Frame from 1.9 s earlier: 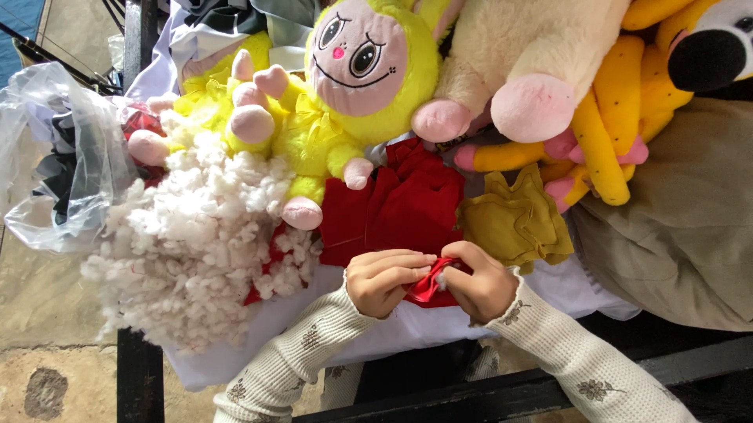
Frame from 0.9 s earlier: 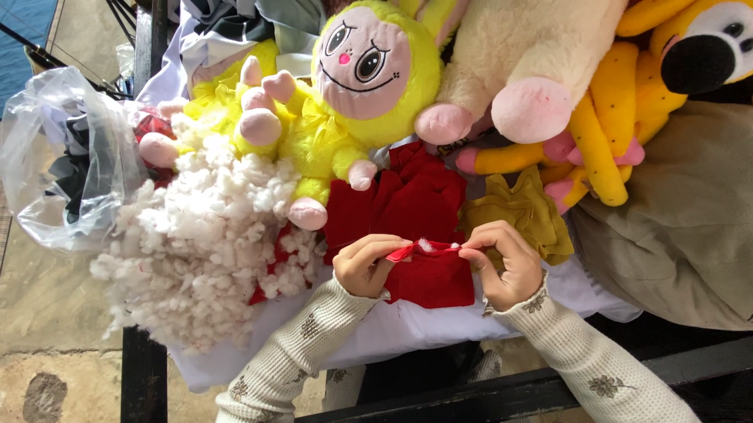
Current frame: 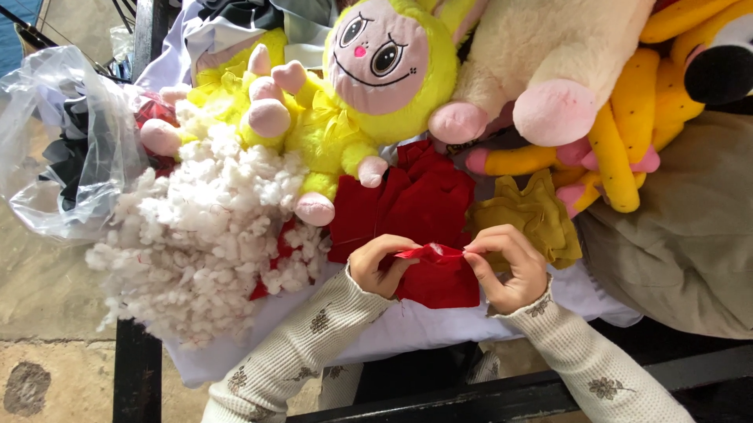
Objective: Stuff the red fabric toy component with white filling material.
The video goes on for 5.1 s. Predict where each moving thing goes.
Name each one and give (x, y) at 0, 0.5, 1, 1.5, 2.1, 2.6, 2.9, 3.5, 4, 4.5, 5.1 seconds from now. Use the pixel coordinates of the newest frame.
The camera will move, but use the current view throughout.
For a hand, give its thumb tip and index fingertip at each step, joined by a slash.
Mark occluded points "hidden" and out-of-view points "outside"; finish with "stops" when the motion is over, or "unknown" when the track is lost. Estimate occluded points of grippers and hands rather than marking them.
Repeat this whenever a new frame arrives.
red fabric pouch: (431, 255) (439, 269) (439, 257) (442, 257) (440, 268) (435, 243) stops
left hand: (421, 256)/(418, 247) (430, 267)/(433, 258) (428, 251)/(422, 248) (430, 250)/(421, 247) (438, 263)/(436, 258) (430, 236)/(425, 232) (428, 235)/(425, 232) (436, 232)/(429, 235) (436, 233)/(430, 231) (434, 237)/(428, 238) (431, 238)/(421, 240)
right hand: (465, 254)/(466, 249) (450, 276)/(451, 258) (477, 254)/(471, 242) (448, 267)/(458, 237) (433, 283)/(433, 270) (442, 270)/(446, 262) (444, 267)/(448, 251) (435, 272)/(453, 254) (435, 268)/(450, 259) (435, 261)/(450, 254) (435, 268)/(453, 263)

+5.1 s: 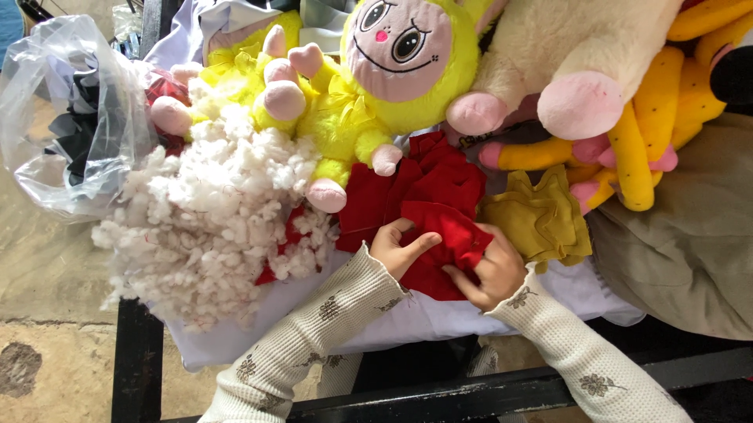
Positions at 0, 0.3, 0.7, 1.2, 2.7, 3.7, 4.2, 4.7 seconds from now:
left hand: (439, 234)/(428, 235) (448, 233)/(435, 233) (446, 237)/(433, 237) (425, 221)/(420, 232) (445, 231)/(434, 227) (436, 223)/(428, 241) (437, 232)/(432, 250) (440, 239)/(440, 233)
right hand: (442, 264)/(460, 260) (440, 258)/(463, 255) (442, 259)/(451, 243) (441, 260)/(447, 244) (440, 266)/(452, 267) (455, 249)/(459, 242) (440, 260)/(454, 255) (447, 257)/(464, 254)

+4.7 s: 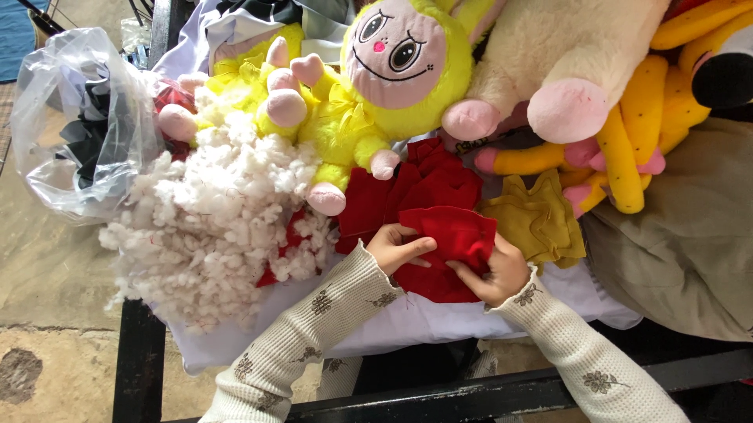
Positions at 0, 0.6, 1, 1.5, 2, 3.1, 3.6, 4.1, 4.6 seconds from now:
red fabric pouch: (449, 240) (453, 239) (450, 237) (450, 253) (450, 243) (445, 249) (455, 224) (466, 228) (437, 275)
tuft of white stuffing: hidden hidden hidden hidden hidden hidden hidden (300, 161) (365, 165)
left hand: (438, 242)/(438, 236) (434, 235)/(431, 238) (438, 234)/(435, 233) (446, 244)/(446, 236) (436, 229)/(438, 226) (443, 235)/(437, 222) (434, 236)/(427, 219) stops
right hand: (445, 258)/(461, 255) (452, 271)/(463, 276) (456, 261)/(469, 272) (472, 279)/(464, 291) (463, 263)/(475, 274) (494, 221)/(504, 209) (282, 210)/(282, 158) (300, 166)/(288, 147) (368, 147)/(355, 130)

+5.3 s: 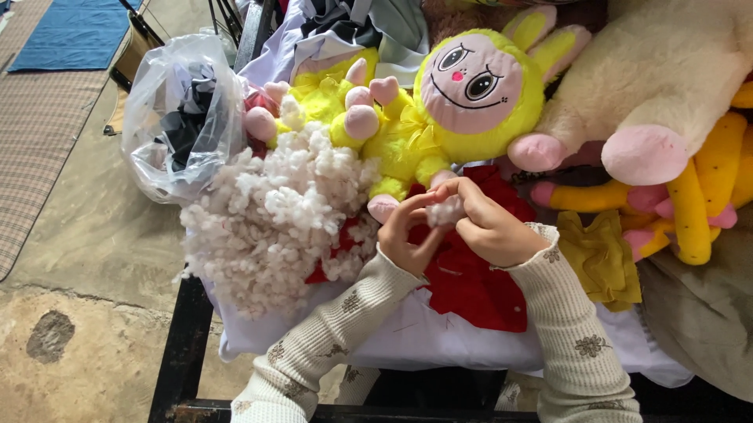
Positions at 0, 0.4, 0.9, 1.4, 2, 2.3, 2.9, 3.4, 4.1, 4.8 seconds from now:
tuft of white stuffing: (445, 211) (447, 212) (451, 217) (443, 222) (448, 230) (449, 227) (445, 226) (441, 232) (448, 228) (444, 224)
left hand: (449, 223)/(430, 191) (446, 223)/(438, 194) (448, 220)/(440, 203) (445, 221)/(442, 205) (449, 231)/(447, 222) (451, 233)/(447, 226) (449, 227)/(442, 223) (448, 227)/(446, 220) (452, 226)/(444, 220) (436, 219)/(438, 215)
right hand: (468, 227)/(432, 198) (452, 220)/(445, 205) (479, 201)/(475, 193) (461, 216)/(455, 207) (459, 213)/(453, 210) (484, 187)/(478, 185) (472, 197)/(461, 190) (459, 216)/(450, 215) (454, 214)/(444, 201) (453, 224)/(440, 205)

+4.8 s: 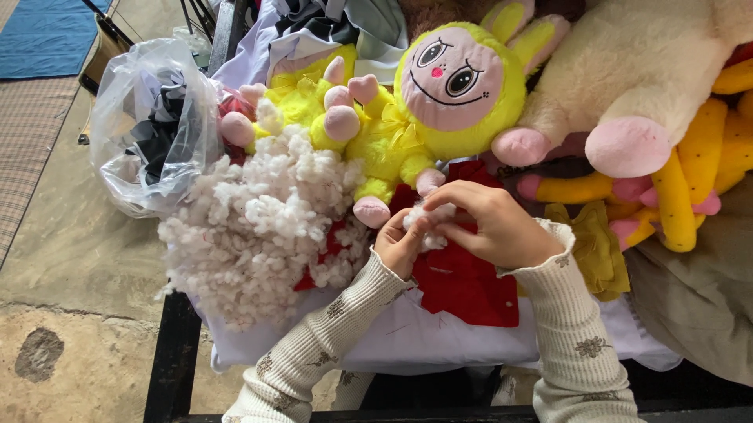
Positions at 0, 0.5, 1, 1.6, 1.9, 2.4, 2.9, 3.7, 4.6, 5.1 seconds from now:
tuft of white stuffing: (428, 223) (430, 227) (430, 214) (431, 226) (436, 233) (431, 228) (429, 226) (437, 224) (446, 210) (445, 205)
left hand: (421, 218)/(424, 214) (427, 218)/(429, 219) (418, 218)/(416, 207) (427, 219)/(424, 208) (433, 228)/(432, 220) (423, 221)/(419, 212) (422, 221)/(412, 212) (427, 222)/(422, 210) (433, 227)/(413, 210) (425, 223)/(407, 200)
right hand: (436, 224)/(422, 206) (445, 209)/(438, 207) (435, 226)/(426, 202) (444, 213)/(434, 208) (469, 188)/(464, 179) (445, 219)/(437, 208) (441, 216)/(441, 209) (442, 215)/(430, 205) (464, 196)/(452, 179) (451, 208)/(443, 193)

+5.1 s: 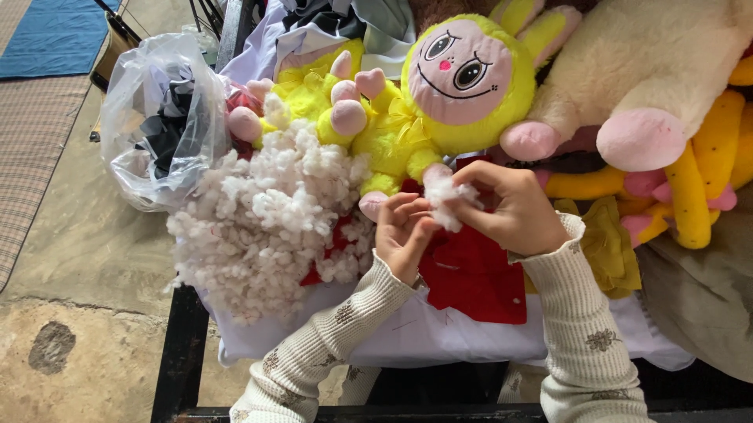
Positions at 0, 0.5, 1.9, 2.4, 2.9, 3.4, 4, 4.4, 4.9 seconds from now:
tuft of white stuffing: (448, 201) (459, 183) (433, 205) (432, 200) (428, 201) (432, 204) (429, 208) (434, 214) (442, 210)
left hand: (429, 219)/(411, 196) (443, 224)/(442, 225) (434, 216)/(419, 191) (424, 213)/(413, 201) (422, 208)/(411, 197) (423, 209)/(416, 199) (418, 208)/(416, 202) (428, 215)/(423, 208) (428, 216)/(422, 211)
right hand: (454, 204)/(447, 189) (465, 180)/(474, 158) (444, 202)/(438, 190) (453, 189)/(452, 180) (447, 196)/(436, 183) (457, 189)/(447, 184) (447, 199)/(436, 192) (447, 206)/(441, 198) (487, 182)/(482, 178)

